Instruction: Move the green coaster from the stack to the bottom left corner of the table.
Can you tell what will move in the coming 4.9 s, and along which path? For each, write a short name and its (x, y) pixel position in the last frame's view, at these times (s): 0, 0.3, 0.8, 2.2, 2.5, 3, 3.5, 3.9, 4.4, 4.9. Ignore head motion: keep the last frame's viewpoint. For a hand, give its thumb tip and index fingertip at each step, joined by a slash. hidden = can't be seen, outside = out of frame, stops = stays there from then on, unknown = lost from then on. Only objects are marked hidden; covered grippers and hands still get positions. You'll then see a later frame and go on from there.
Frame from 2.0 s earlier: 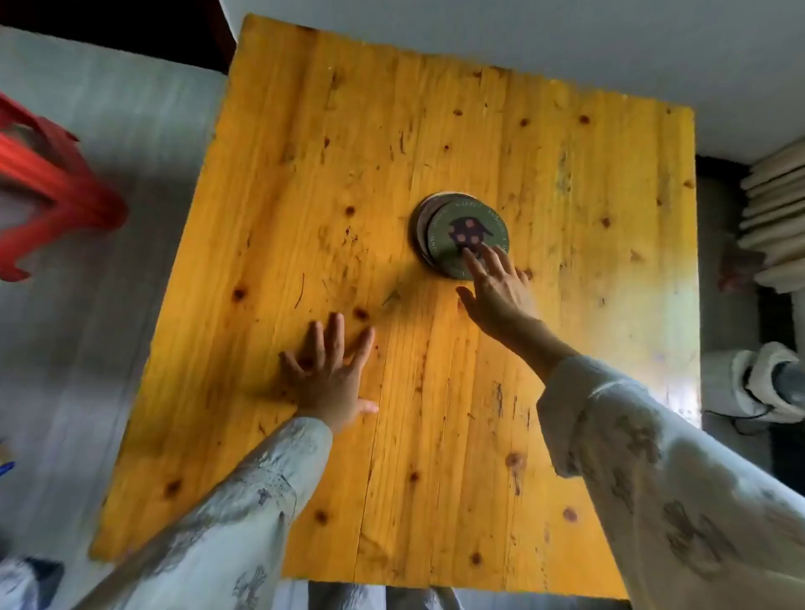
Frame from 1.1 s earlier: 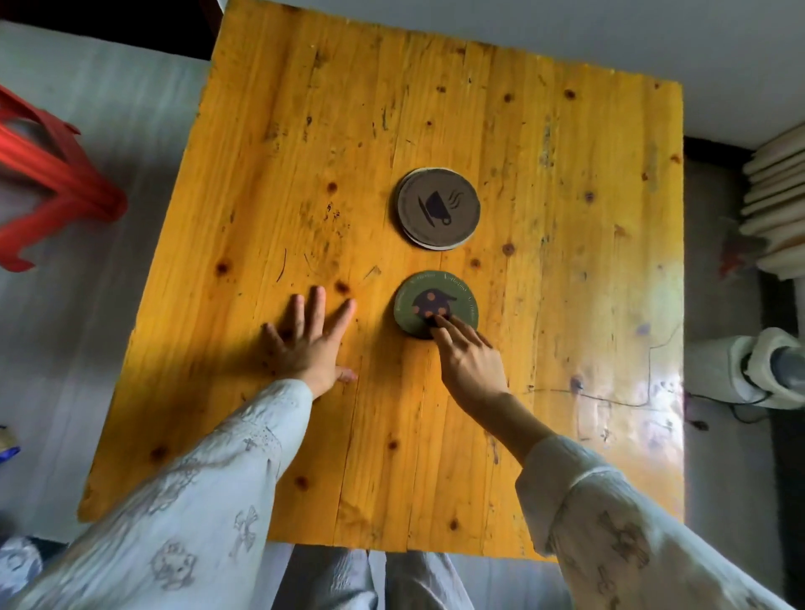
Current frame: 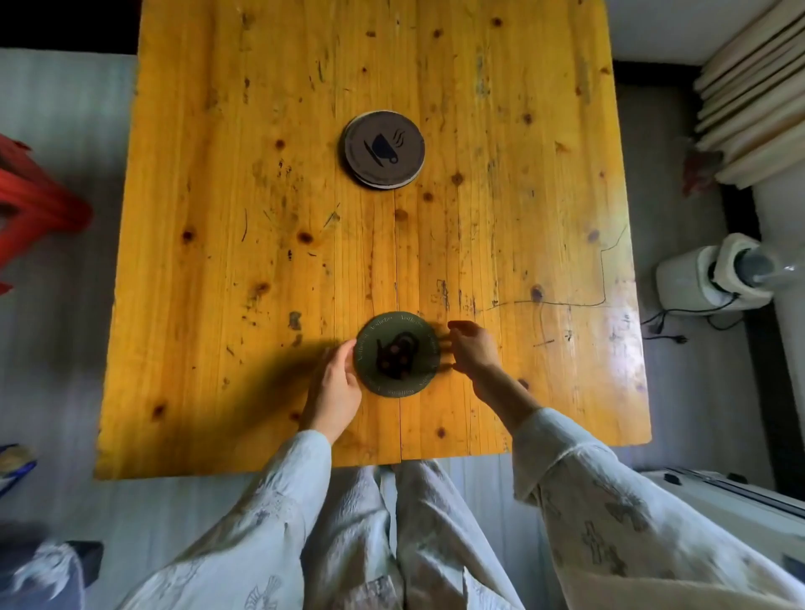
green teapot coaster: (396, 355) (399, 354) (397, 391) (395, 417) stops
left hand: (347, 374)/(353, 334) (361, 358)/(367, 312) (356, 409)/(367, 365) (364, 415)/(367, 386) (436, 401)/(445, 377) (785, 488)/(777, 452) outside outside (763, 183)/(734, 174) (657, 217)/(615, 215)
right hand: (454, 332)/(443, 328) (443, 338)/(432, 335) (439, 371)/(428, 362) (477, 410)/(468, 400) (598, 439)/(576, 423) outside outside outside outside (675, 122)/(654, 138)

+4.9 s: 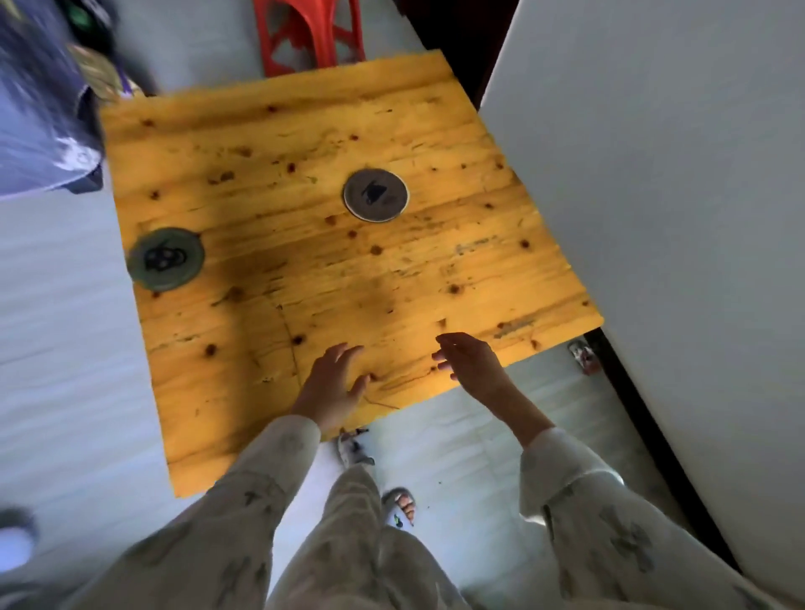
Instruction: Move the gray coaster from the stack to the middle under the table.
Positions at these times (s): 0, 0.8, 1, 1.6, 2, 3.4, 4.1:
gray-brown coffee cup coaster: (376, 195) (375, 194) (375, 197) (375, 196) (391, 290) (402, 336) (410, 358)
left hand: (366, 375)/(361, 346) (351, 345)/(334, 273) (349, 345)/(332, 274) (348, 344)/(333, 273) (347, 340)/(334, 274) (377, 343)/(373, 303) (382, 377)/(383, 334)
right hand: (442, 344)/(433, 344) (368, 221)/(370, 193) (361, 219)/(364, 189) (392, 221)/(382, 200) (421, 301)/(408, 303) (432, 310)/(421, 313) (437, 332)/(423, 334)

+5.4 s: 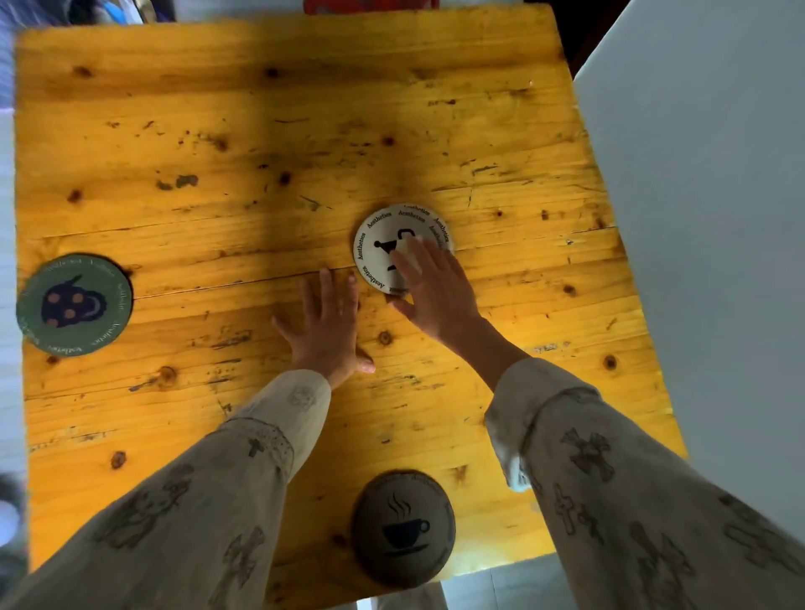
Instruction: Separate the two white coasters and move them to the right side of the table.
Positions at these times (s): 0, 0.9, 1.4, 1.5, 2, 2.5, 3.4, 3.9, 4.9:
white coaster with kettle drawing: (402, 248) (480, 281) (494, 270) (510, 259) (548, 235) (573, 232) (576, 231) stops
left hand: (378, 367)/(348, 271) (446, 348)/(451, 283) (485, 307)/(496, 265) (503, 294)/(508, 252) (544, 268)/(544, 229) (570, 264)/(572, 226) (568, 264)/(572, 224) (449, 331)/(433, 284) outside
right hand: (395, 297)/(396, 248) (538, 347)/(555, 308) (538, 350)/(553, 312) (538, 350)/(552, 311) (539, 348)/(552, 312) (540, 347)/(554, 312) (539, 347)/(553, 310) (518, 368)/(526, 332) outside

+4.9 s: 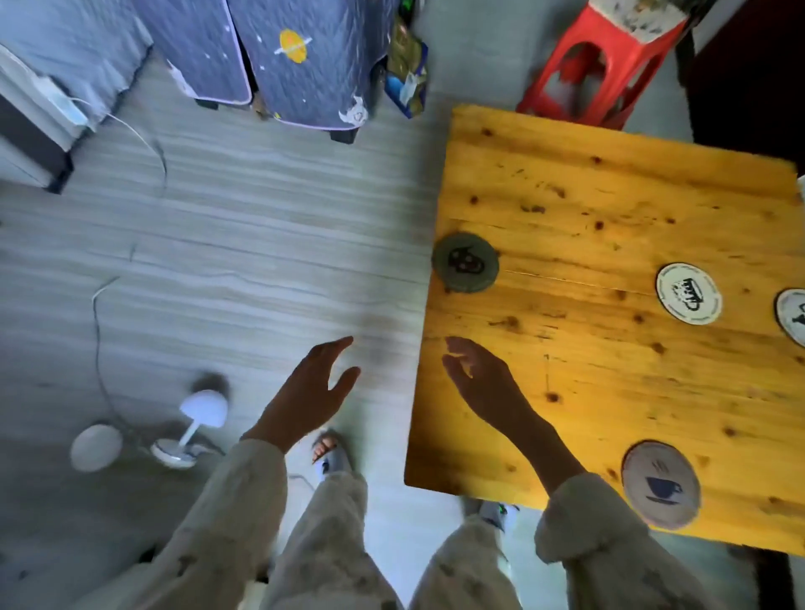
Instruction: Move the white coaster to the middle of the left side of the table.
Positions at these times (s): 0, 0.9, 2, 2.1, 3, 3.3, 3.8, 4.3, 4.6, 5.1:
white coaster with spotted mug drawing: (689, 293) (689, 293) (689, 293) (689, 293) (689, 293) (675, 297) (655, 264) (625, 204) (634, 184) (636, 174)
left hand: (356, 368)/(351, 333) (309, 70)/(319, 56) outside outside (648, 164)/(694, 179) (630, 173)/(689, 186) (631, 173)/(689, 187) (647, 152)/(673, 168) (652, 151)/(678, 180) (660, 148)/(677, 173)
right hand: (443, 358)/(444, 338) (409, 96)/(420, 86) outside outside (663, 234)/(680, 258) (701, 282)/(720, 312) (687, 250)/(685, 274) (635, 195)/(621, 217) (634, 190)/(623, 208) (639, 183)/(633, 198)

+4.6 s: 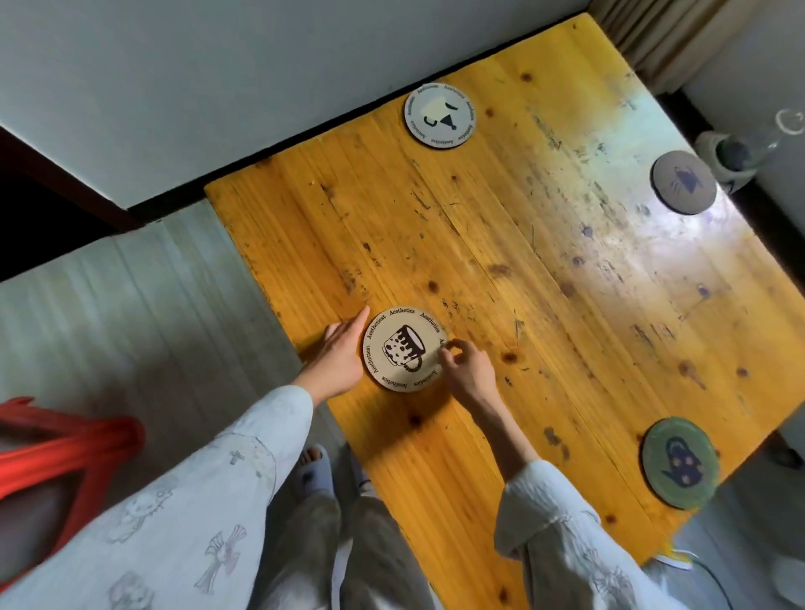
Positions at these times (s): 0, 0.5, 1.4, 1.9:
white coaster with spotted mug drawing: (404, 348) (386, 355) (355, 359) (355, 363)
left hand: (347, 359)/(367, 303) (345, 354)/(359, 309) (309, 358)/(328, 319) (326, 362)/(334, 326)
right hand: (442, 346)/(446, 341) (423, 346)/(422, 337) (394, 346)/(395, 337) (392, 353)/(393, 343)

